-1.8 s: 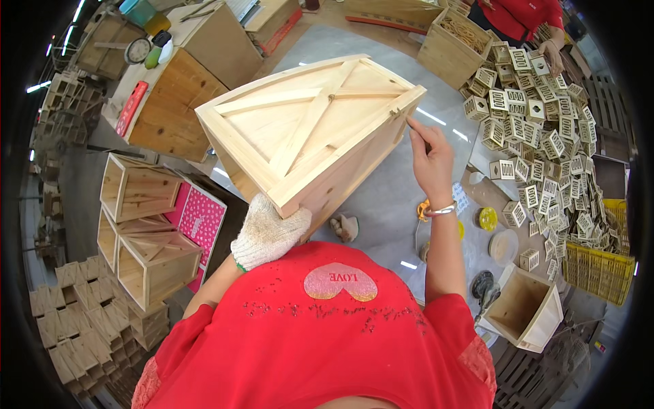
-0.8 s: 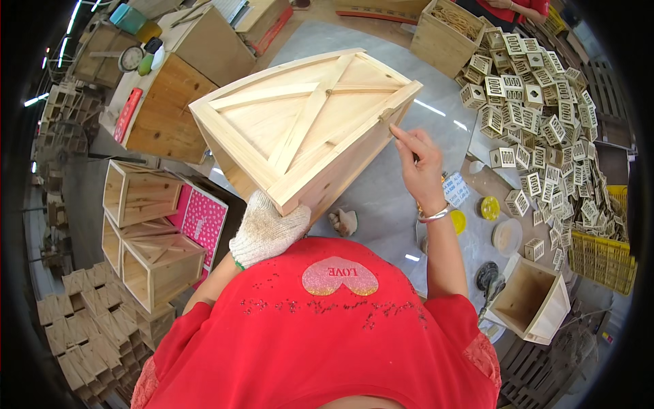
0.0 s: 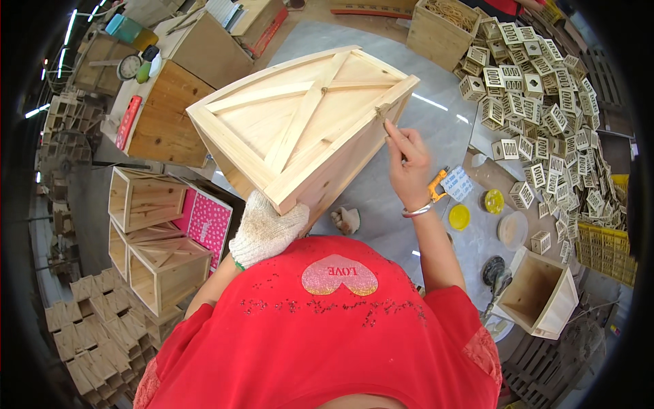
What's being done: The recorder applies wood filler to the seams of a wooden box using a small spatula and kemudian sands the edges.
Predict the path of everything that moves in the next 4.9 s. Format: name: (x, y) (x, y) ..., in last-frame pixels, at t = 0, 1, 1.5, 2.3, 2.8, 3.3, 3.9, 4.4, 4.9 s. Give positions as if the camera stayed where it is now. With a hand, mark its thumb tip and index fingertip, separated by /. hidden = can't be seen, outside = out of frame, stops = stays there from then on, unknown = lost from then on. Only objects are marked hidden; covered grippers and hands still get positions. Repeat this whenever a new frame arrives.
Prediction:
small metal spatula: (383, 118) (387, 115) (385, 116) (376, 125) (383, 117) (394, 107) (386, 105) (401, 110) (402, 119)
left hand: (301, 205)/(298, 194) (301, 210)/(300, 186) (302, 208)/(298, 188) (305, 207)/(300, 199) (305, 207)/(302, 195) (302, 204)/(298, 190) (295, 204)/(290, 182) (299, 210)/(293, 180) (302, 208)/(299, 184)
right hand: (390, 141)/(387, 123) (394, 135)/(389, 117) (387, 139)/(385, 121) (396, 139)/(384, 127) (401, 131)/(391, 120) (395, 125)/(395, 109) (381, 126)/(385, 109) (408, 131)/(405, 114) (416, 136)/(407, 122)

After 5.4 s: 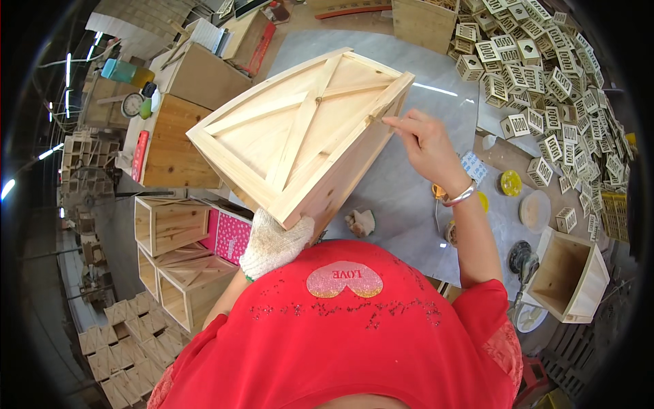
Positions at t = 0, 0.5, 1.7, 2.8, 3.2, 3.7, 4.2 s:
wooden box with cross braces: (302, 140) (303, 142) (298, 141) (294, 143) (300, 139) (297, 148) (312, 153)
small metal spatula: (379, 120) (360, 122) (331, 91) (340, 104) (331, 105) (362, 81) (338, 85)
left hand: (307, 216)/(305, 195) (305, 219)/(301, 193) (285, 185)/(272, 146) (305, 192)/(297, 160) (305, 189)/(296, 157) (223, 179)/(223, 149) (236, 181)/(245, 163)
right hand: (401, 129)/(388, 119) (383, 138)/(372, 123) (342, 116)/(337, 95) (370, 101)/(350, 97) (359, 121)/(342, 102) (372, 100)/(368, 82) (344, 93)/(340, 84)

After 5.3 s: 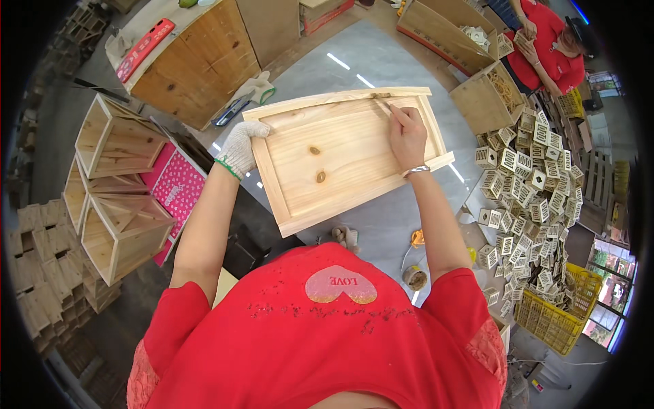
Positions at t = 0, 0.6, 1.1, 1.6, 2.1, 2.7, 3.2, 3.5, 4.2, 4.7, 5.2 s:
wooden box with cross braces: (345, 155) (346, 156) (345, 155) (345, 156) (345, 155) (346, 156) (345, 156) (345, 153) (327, 141) stops
small metal spatula: (383, 104) (386, 103) (380, 101) (385, 104) (378, 107) (383, 104) (372, 105) (394, 122) (418, 277) (410, 273) (414, 277)
left hand: (267, 133)/(280, 117) (268, 132)/(281, 119) (268, 132)/(281, 118) (267, 133)/(279, 119) (268, 132)/(280, 118) (268, 133)/(280, 119) (268, 133)/(281, 118) (268, 132)/(283, 116) (246, 113)/(253, 108) stops
right hand: (393, 117)/(390, 107) (389, 114)/(386, 106) (393, 115)/(387, 106) (398, 117)/(392, 108) (390, 118)/(386, 110) (388, 118)/(384, 108) (380, 119)/(376, 111) (403, 139)/(401, 133) (420, 281)/(420, 281) stops

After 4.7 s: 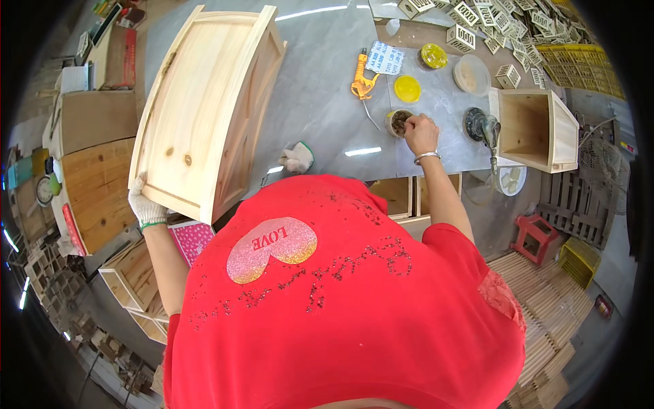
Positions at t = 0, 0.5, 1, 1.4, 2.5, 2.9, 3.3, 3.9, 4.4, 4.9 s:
wooden box with cross braces: (207, 116) (208, 114) (208, 114) (204, 114) (205, 118) (203, 119) (204, 119) (203, 120) (202, 121) (196, 132)
small metal spatula: (403, 123) (411, 122) (296, 59) (184, 59) (182, 66) (178, 67) (180, 63) (181, 68) (179, 73) (160, 115)
left hand: (143, 177)/(147, 165) (143, 177)/(149, 164) (158, 169)/(161, 163) (162, 167)/(169, 165) (167, 164)/(175, 167) (166, 164)/(172, 165) stops
right hand: (408, 123)/(409, 124) (415, 124)/(415, 123) (314, 66)/(305, 61) (200, 58)/(189, 54) (195, 67)/(186, 69) (194, 68)/(186, 68) (195, 64)/(185, 65) (199, 67)/(191, 68) (194, 70)/(185, 71) (173, 107)/(172, 111)

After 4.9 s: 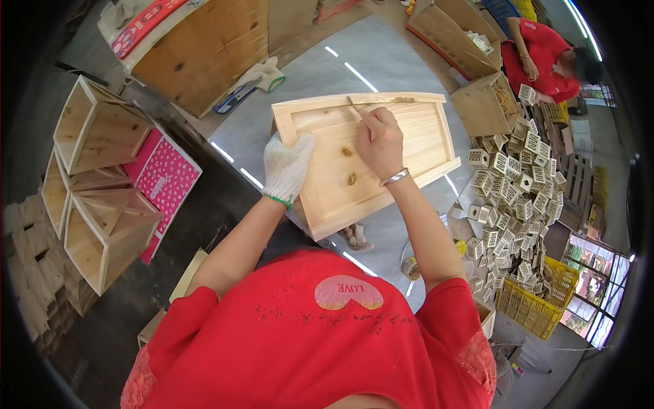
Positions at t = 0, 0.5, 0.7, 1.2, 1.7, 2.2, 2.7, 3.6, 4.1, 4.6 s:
small metal spatula: (355, 106) (358, 104) (374, 103) (391, 137) (430, 203) (420, 213) (422, 212) (378, 221) (377, 222) (388, 223)
left hand: (310, 137)/(304, 137) (312, 141)/(305, 138) (312, 138)/(305, 136) (305, 121)/(309, 114) (330, 174)/(343, 152) (311, 159)/(322, 141) (304, 173)/(312, 156) (281, 189)/(286, 188) (281, 192)/(288, 193) (281, 190)/(293, 185)
right hand: (371, 122)/(365, 121) (371, 122)/(368, 117) (375, 113)/(372, 107) (392, 154)/(394, 147) (416, 214)/(418, 210) (409, 224)/(411, 219) (411, 224)/(412, 220) (376, 241)/(383, 228) (372, 241)/(380, 229) (377, 239)/(388, 230)

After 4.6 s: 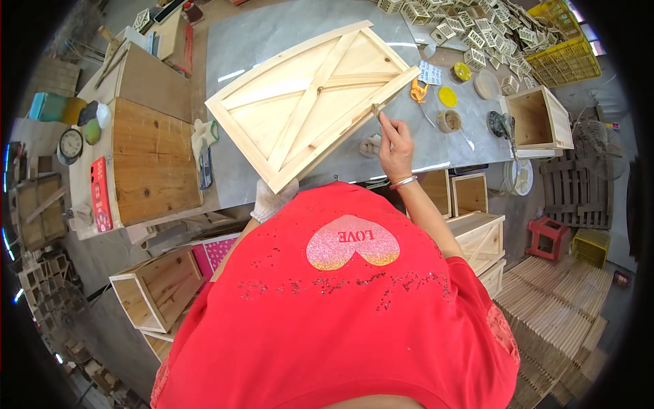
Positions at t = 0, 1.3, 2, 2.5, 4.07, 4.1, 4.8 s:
wooden box with cross braces: (312, 104) (309, 106) (310, 103) (299, 101) (285, 94) (283, 92) (273, 74)
small metal spatula: (376, 110) (360, 132) (374, 152) (422, 144) (426, 144) (426, 143) (415, 135)
left hand: (290, 179)/(292, 167) (286, 180)/(288, 169) (252, 158)/(268, 143) (242, 133)/(239, 113) (227, 127)/(235, 112) (225, 127)/(233, 111) (225, 130)/(224, 110)
right hand: (384, 130)/(381, 114) (368, 141)/(365, 133) (374, 156)/(377, 154) (416, 150)/(420, 150) (421, 148)/(424, 150) (422, 149)/(424, 152) (411, 142)/(414, 143)

